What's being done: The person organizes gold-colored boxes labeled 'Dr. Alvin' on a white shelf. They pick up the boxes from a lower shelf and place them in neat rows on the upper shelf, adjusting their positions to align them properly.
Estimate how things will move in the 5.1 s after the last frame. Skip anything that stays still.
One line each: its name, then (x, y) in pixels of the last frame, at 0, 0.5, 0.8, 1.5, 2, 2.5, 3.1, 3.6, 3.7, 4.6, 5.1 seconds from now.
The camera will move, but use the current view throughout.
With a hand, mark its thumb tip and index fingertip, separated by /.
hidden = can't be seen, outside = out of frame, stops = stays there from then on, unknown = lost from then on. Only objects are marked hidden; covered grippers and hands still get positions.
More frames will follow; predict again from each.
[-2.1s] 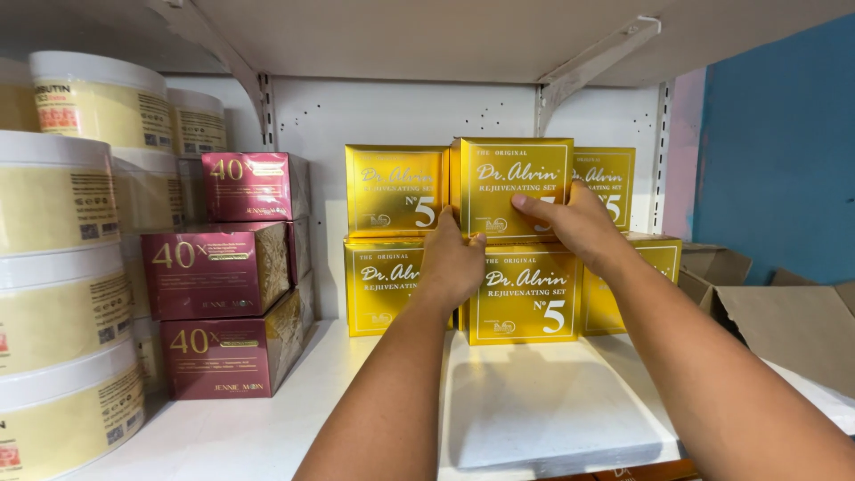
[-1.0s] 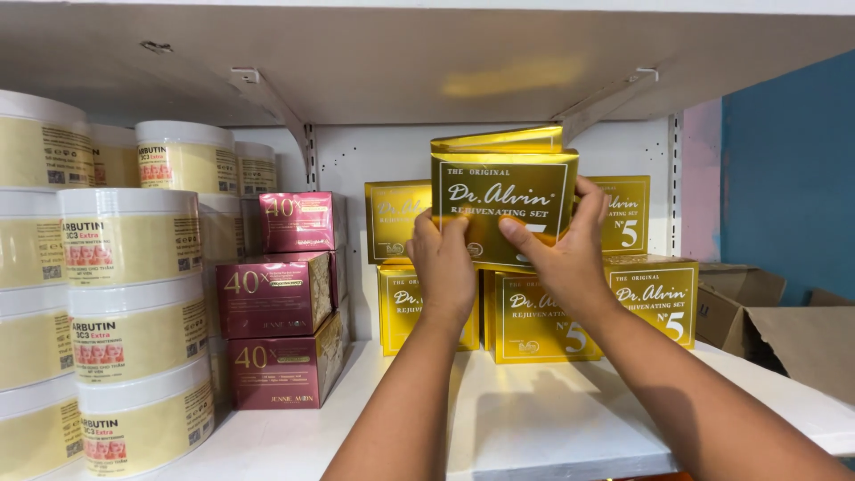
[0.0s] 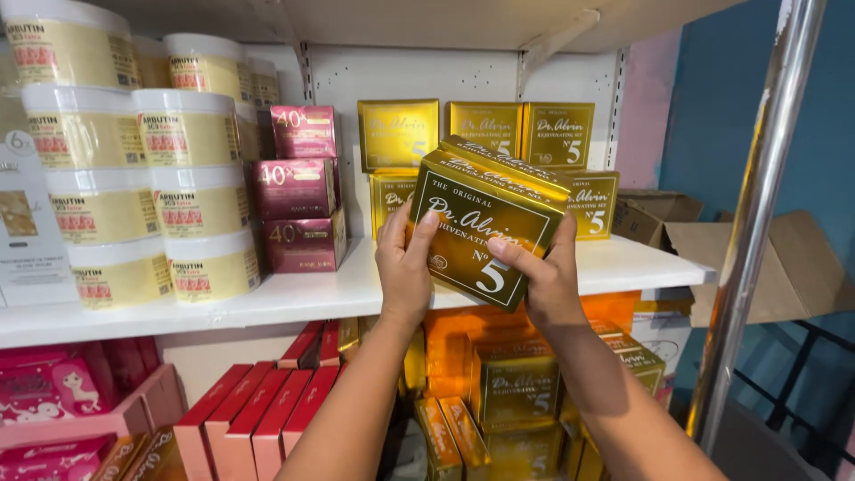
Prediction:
pair of gold Dr. Alvin boxes: (484, 224) (516, 307) (518, 365) (473, 390) (447, 402) (434, 394) (431, 370) stops
left hand: (430, 215)/(425, 199) (445, 293)/(438, 264) (445, 357)/(440, 324) (421, 396)/(409, 390) (420, 391)/(405, 380) (421, 384)/(422, 364) (421, 401)/(393, 366) (431, 349)/(400, 289) (430, 318)/(395, 250) (396, 183)/(359, 137) (391, 194)/(349, 155)
right hand: (499, 245)/(528, 205) (521, 351)/(529, 306) (522, 416)/(535, 356) (446, 430)/(503, 406) (424, 438)/(485, 405) (429, 421)/(454, 380) (432, 422)/(454, 378) (447, 358)/(467, 311) (449, 327)/(464, 277) (405, 172)/(411, 119) (392, 134)/(431, 103)

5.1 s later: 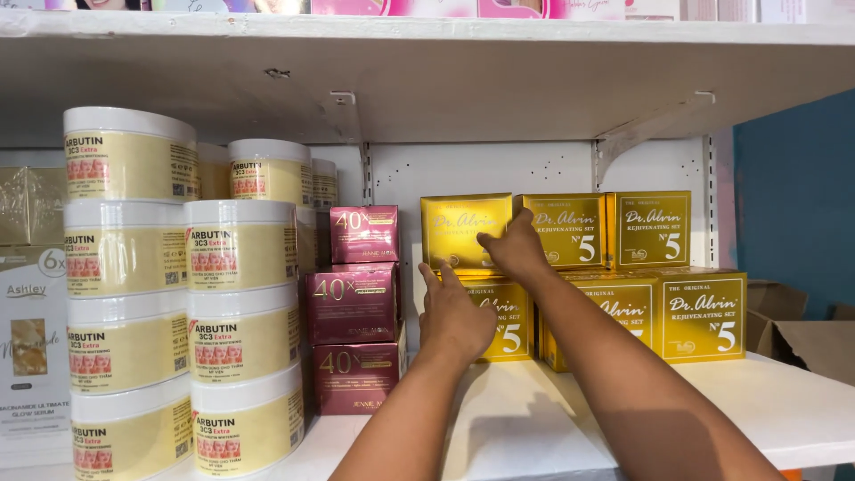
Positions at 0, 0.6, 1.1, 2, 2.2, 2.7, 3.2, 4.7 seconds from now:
gold Dr. Alvin box: (466, 232) (501, 257) (494, 336) (497, 342) (497, 343) (502, 350) (508, 368) outside
gold Dr. Alvin box: (489, 321) (489, 321) (489, 321) (489, 321) (470, 290) (452, 318) (460, 349) outside
left hand: (491, 309)/(437, 262) (482, 280)/(411, 253) (493, 337)/(437, 316) (475, 340)/(450, 313) (477, 338)/(442, 313) (489, 349)/(444, 325) (508, 368)/(438, 336) outside
right hand: (479, 235)/(521, 201) (533, 252)/(546, 228) (520, 336)/(537, 269) (498, 356)/(492, 288) (499, 354)/(494, 288) (502, 366)/(494, 289) (517, 393)/(532, 302) outside

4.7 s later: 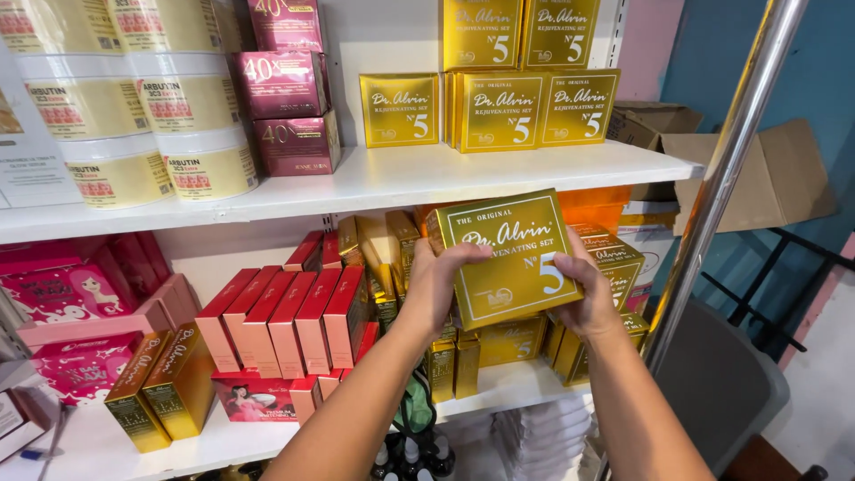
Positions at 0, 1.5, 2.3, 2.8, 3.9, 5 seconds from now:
gold Dr. Alvin box: (508, 257) (474, 230) stops
gold Dr. Alvin box: (492, 273) (474, 266) (464, 255) (472, 260) stops
left hand: (479, 246)/(455, 237) (429, 205)/(428, 204) (450, 226)/(424, 215) (474, 256)/(465, 235) (477, 96)/(436, 25) (471, 117)/(434, 82)
right hand: (561, 258)/(542, 219) (513, 199)/(495, 199) (470, 242)/(488, 207) (480, 242)/(490, 219) (473, 84)/outside (465, 88)/(483, 64)

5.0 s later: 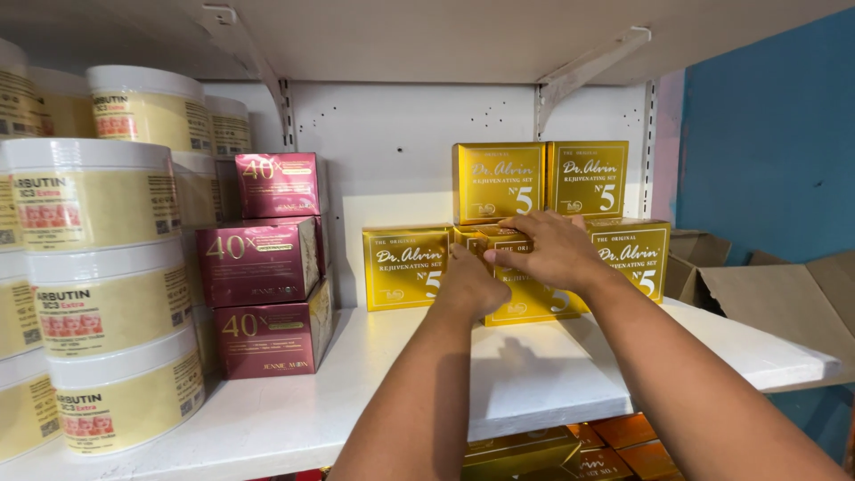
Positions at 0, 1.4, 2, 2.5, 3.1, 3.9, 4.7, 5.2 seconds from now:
pair of gold Dr. Alvin boxes: (524, 277) (504, 282) (484, 277) (585, 314) (762, 423) outside (701, 435) (690, 428)
left hand: (498, 290)/(447, 247) (499, 283)/(431, 266) (472, 270)/(449, 283) (552, 307)/(575, 309) (688, 424)/(623, 441) outside (742, 462)/(625, 420) outside/(688, 421)
right hand: (490, 260)/(507, 227) (511, 246)/(542, 201) (535, 274)/(523, 247) (760, 345)/(702, 308) outside outside (816, 431)/(776, 428) (773, 416)/(775, 404)

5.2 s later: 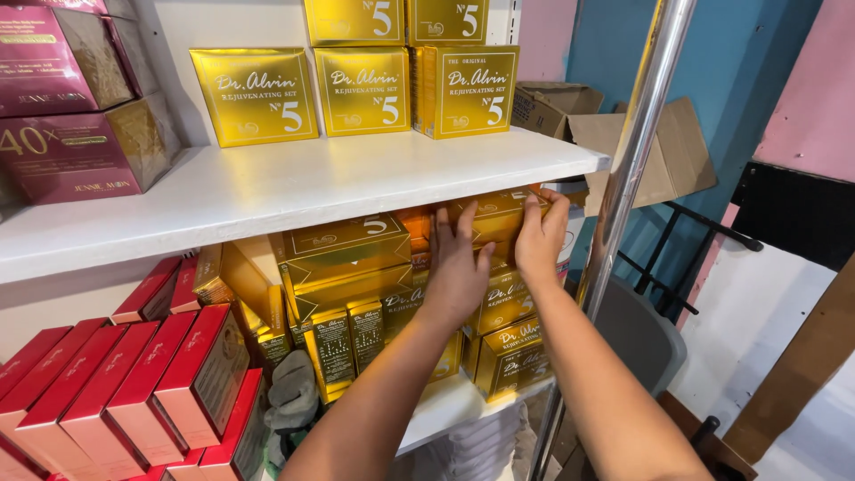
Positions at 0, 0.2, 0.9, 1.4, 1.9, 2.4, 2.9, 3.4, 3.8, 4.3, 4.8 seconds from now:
left hand: (491, 246)/(470, 202) (495, 256)/(462, 197) (481, 265)/(452, 201) (420, 240)/(412, 192) (249, 129)/(190, 30) (243, 141)/(190, 49) (217, 127)/(155, 34) (261, 112)/outside (326, 69)/outside (311, 20)/outside (315, 20)/outside
right hand: (535, 198)/(543, 193) (535, 201)/(567, 185) (504, 227)/(529, 187) (451, 211)/(464, 157) (308, 108)/(312, 22) (291, 119)/(313, 47) (280, 119)/(303, 51) (294, 59)/outside (325, 8)/outside outside outside

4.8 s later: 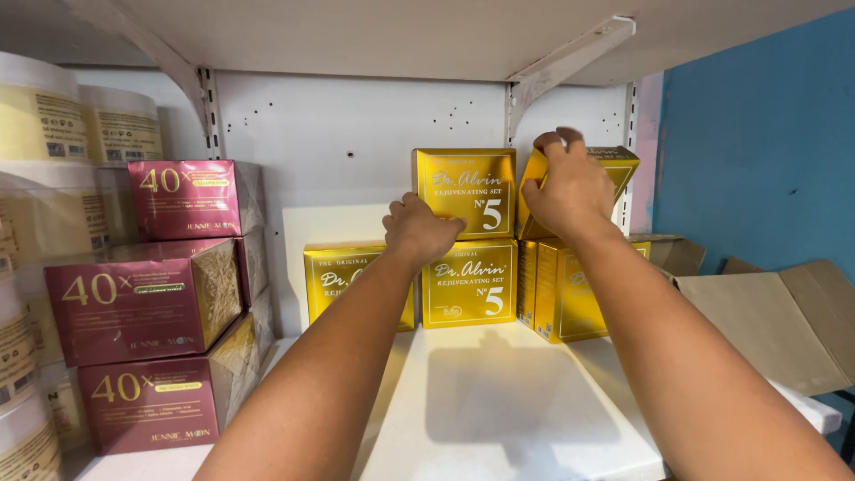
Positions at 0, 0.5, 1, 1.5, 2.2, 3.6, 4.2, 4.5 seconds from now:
gold Dr. Alvin box: (577, 190) (587, 175) (499, 192) (478, 198) (466, 174) (438, 315) outside outside
gold Dr. Alvin box: (465, 192) (465, 192) (440, 194) (453, 188) (453, 168) (410, 297) outside outside
left hand: (463, 225)/(412, 202) (450, 211)/(400, 197) (470, 232)/(403, 201) (459, 216)/(406, 193) (446, 188)/(409, 174) outside unknown
right hand: (530, 188)/(540, 143) (532, 169)/(544, 131) (433, 179)/(444, 147) (490, 186)/(529, 118) (478, 169)/(502, 178) outside/(550, 397) unknown

